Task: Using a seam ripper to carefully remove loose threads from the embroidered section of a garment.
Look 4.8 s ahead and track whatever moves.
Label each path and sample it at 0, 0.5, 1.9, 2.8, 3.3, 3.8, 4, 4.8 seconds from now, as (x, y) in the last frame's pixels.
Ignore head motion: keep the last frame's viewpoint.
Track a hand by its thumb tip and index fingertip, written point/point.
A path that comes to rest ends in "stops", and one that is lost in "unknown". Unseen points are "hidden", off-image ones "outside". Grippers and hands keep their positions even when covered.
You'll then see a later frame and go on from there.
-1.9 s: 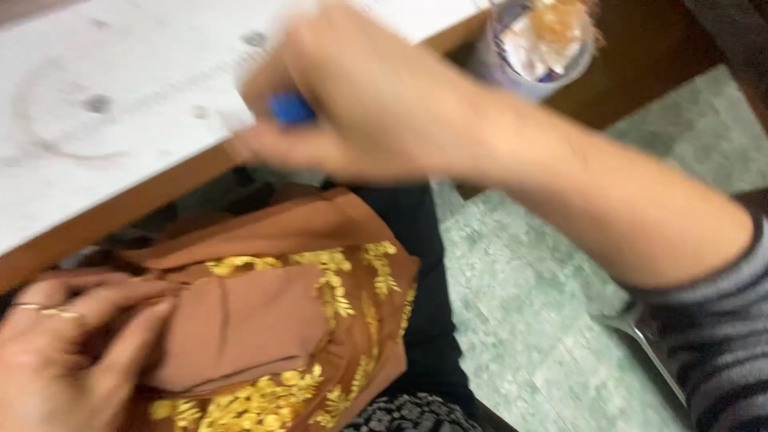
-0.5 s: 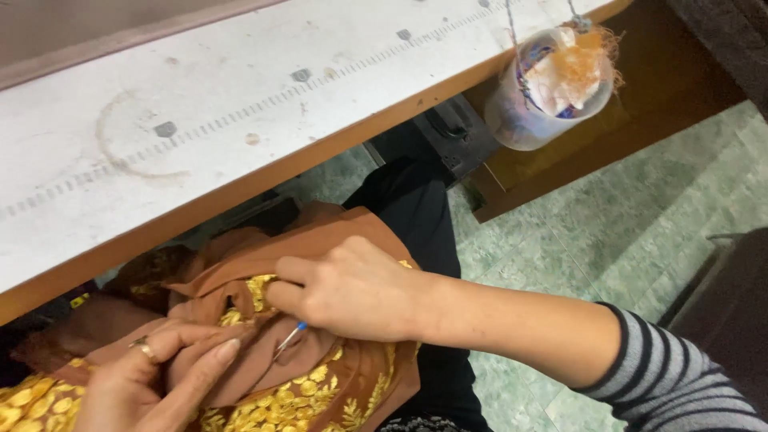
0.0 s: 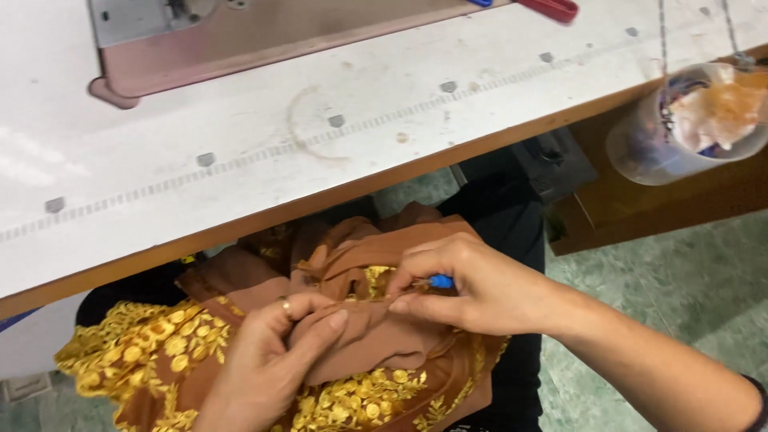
blue seam ripper: (440, 282) (440, 277) (453, 294) (437, 297) stops
brown garment with gold embroidery: (294, 336) (283, 346) stops
left hand: (344, 319)/(360, 319) (364, 323)/(383, 331) (367, 322)/(376, 311) (364, 322)/(379, 312) stops
right hand: (391, 308)/(382, 311) (386, 292)/(391, 305) (414, 316)/(421, 322) (397, 314)/(408, 323) (394, 315)/(405, 325) (394, 311)/(408, 326) (396, 314)/(409, 327) (398, 309)/(418, 325)

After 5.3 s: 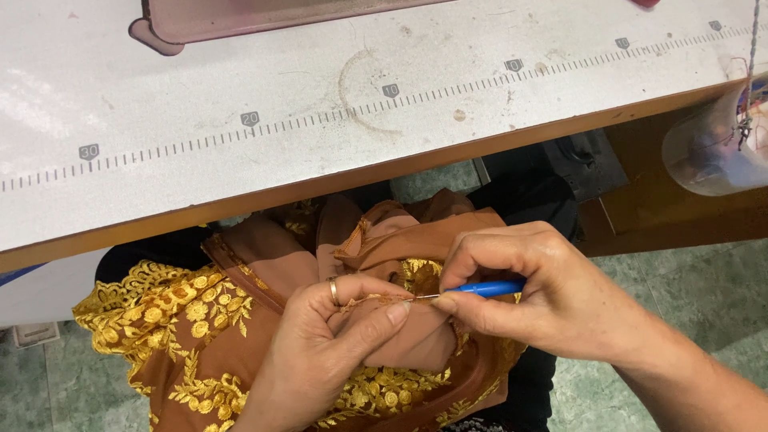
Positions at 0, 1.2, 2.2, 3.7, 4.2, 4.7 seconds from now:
blue seam ripper: (481, 289) (544, 272) (504, 290) (517, 320) (535, 322) (541, 310)
brown garment with gold embroidery: (312, 326) (317, 331) (318, 328) (341, 343) stops
left hand: (406, 309)/(419, 303) (387, 289)/(411, 297) (384, 316)/(391, 302) (429, 320)/(446, 294) (450, 306)/(450, 322) (467, 318)/(461, 309)
right hand: (435, 300)/(456, 309) (491, 268)/(485, 304) (449, 310)/(458, 316) (464, 342)/(446, 300) (459, 338)/(456, 298) (482, 302)/(479, 331)

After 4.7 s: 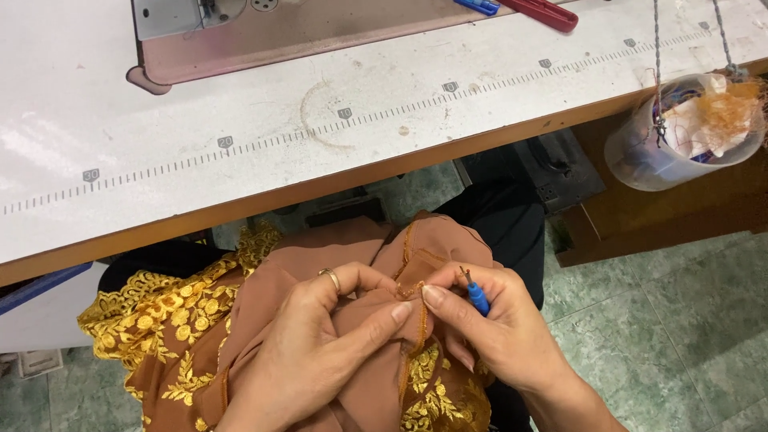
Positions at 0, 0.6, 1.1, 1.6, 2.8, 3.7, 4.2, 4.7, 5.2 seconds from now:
blue seam ripper: (476, 295) (476, 285) (478, 307) (456, 289) (428, 324) (427, 328) (428, 330) (429, 327) (433, 325)
brown garment with gold embroidery: (302, 330) (301, 329) (298, 327) (296, 326) (294, 334) stops
left hand: (408, 303)/(407, 298) (400, 301)/(406, 308) (389, 297)/(401, 299) (376, 287)/(359, 241) (339, 300)/(352, 282) (339, 301)/(350, 281) (340, 303)/(352, 283) (339, 303)/(353, 285) (344, 304)/(358, 289)
right hand: (424, 290)/(426, 317) (430, 285)/(415, 273) (436, 300)/(410, 288) (409, 297)/(422, 307) (385, 309)/(362, 277) (379, 304)/(355, 271) (380, 308)/(357, 276) (381, 304)/(358, 277) (385, 302)/(359, 276)

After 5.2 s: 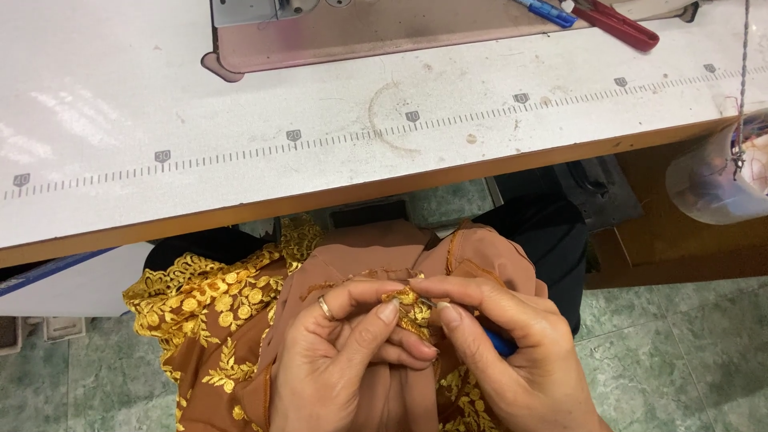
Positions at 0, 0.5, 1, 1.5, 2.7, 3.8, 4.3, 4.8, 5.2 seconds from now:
blue seam ripper: (494, 340) (495, 342) (503, 340) (515, 339) hidden (569, 220) (498, 295) (522, 347) (504, 347)
brown garment with gold embroidery: (340, 332) (339, 331) (337, 313) (354, 301) (351, 315) (354, 324) (347, 320) stops
left hand: (394, 307)/(408, 293) (397, 308)/(410, 293) (414, 300)/(429, 290) (454, 301)/(455, 292) (433, 303)/(435, 297) (391, 303)/(403, 296) (415, 307)/(420, 303) (412, 299)/(415, 287) (416, 299)/(421, 289)
right hand: (445, 310)/(418, 282) (445, 313)/(424, 285) (461, 304)/(438, 283) (473, 316)/(467, 282) (601, 255)/(574, 235) (545, 223)/(553, 233) (445, 302)/(449, 313) (469, 314)/(441, 277) (451, 318)/(430, 276)

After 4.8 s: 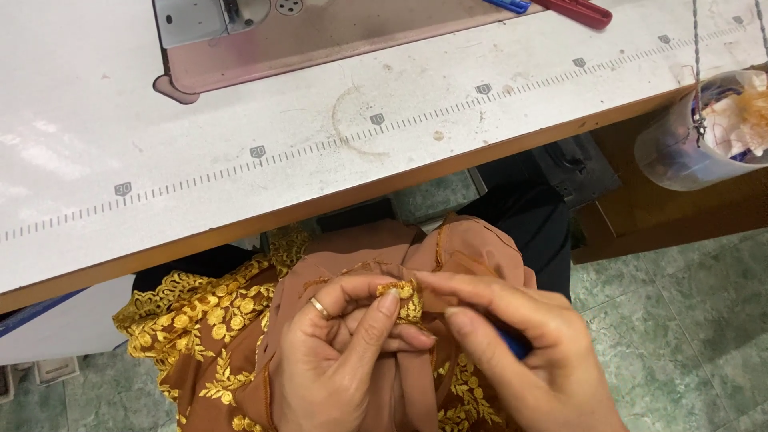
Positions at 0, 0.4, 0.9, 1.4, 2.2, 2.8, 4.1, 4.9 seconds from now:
blue seam ripper: (505, 340) (489, 340) (486, 338) (484, 336) (479, 293) (529, 241) (453, 283) (472, 267)
left hand: (396, 302)/(398, 290) (400, 302)/(404, 291) (402, 302)/(405, 295) (403, 304)/(406, 297) (424, 318)/(422, 320) (408, 314)/(405, 312) (400, 317)/(408, 313) (401, 315)/(402, 306)
right hand: (450, 312)/(420, 279) (435, 318)/(410, 278) (431, 316)/(411, 281) (432, 312)/(415, 282) (443, 296)/(439, 298) (497, 240)/(475, 239) (400, 344)/(404, 301) (440, 268)/(407, 261)

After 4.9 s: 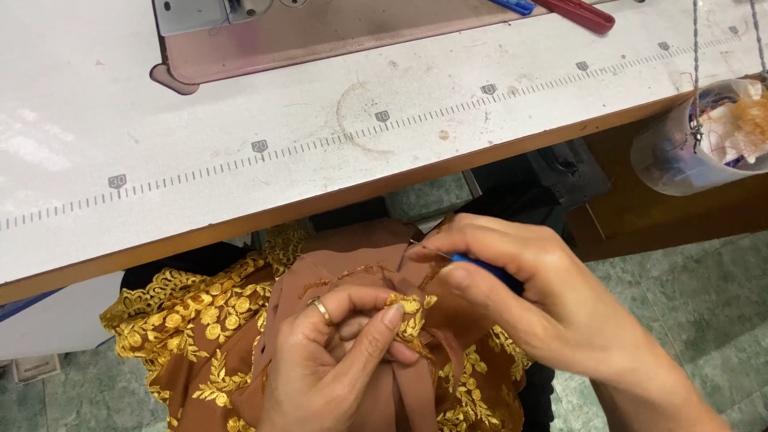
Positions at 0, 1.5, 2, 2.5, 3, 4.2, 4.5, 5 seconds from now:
blue seam ripper: (478, 266) (483, 342) (479, 338) (472, 320) (493, 294) (517, 298) (525, 302) (556, 330)
brown garment with gold embroidery: (320, 332) (317, 334) (317, 334) (319, 333) (326, 333) (349, 322) (349, 322) (355, 320)
left hand: (400, 315)/(401, 305) (388, 308)/(397, 304) (389, 310)/(400, 307) (411, 309)/(412, 296) (391, 293)/(409, 253) (475, 316)/(463, 254) (463, 302)/(467, 306) (450, 299)/(457, 306)
right hand: (446, 267)/(410, 260) (430, 318)/(408, 290) (427, 315)/(405, 287) (419, 323)/(418, 314) (450, 292)/(436, 293) (472, 304)/(475, 312) (482, 306)/(490, 317) (504, 309)/(475, 285)

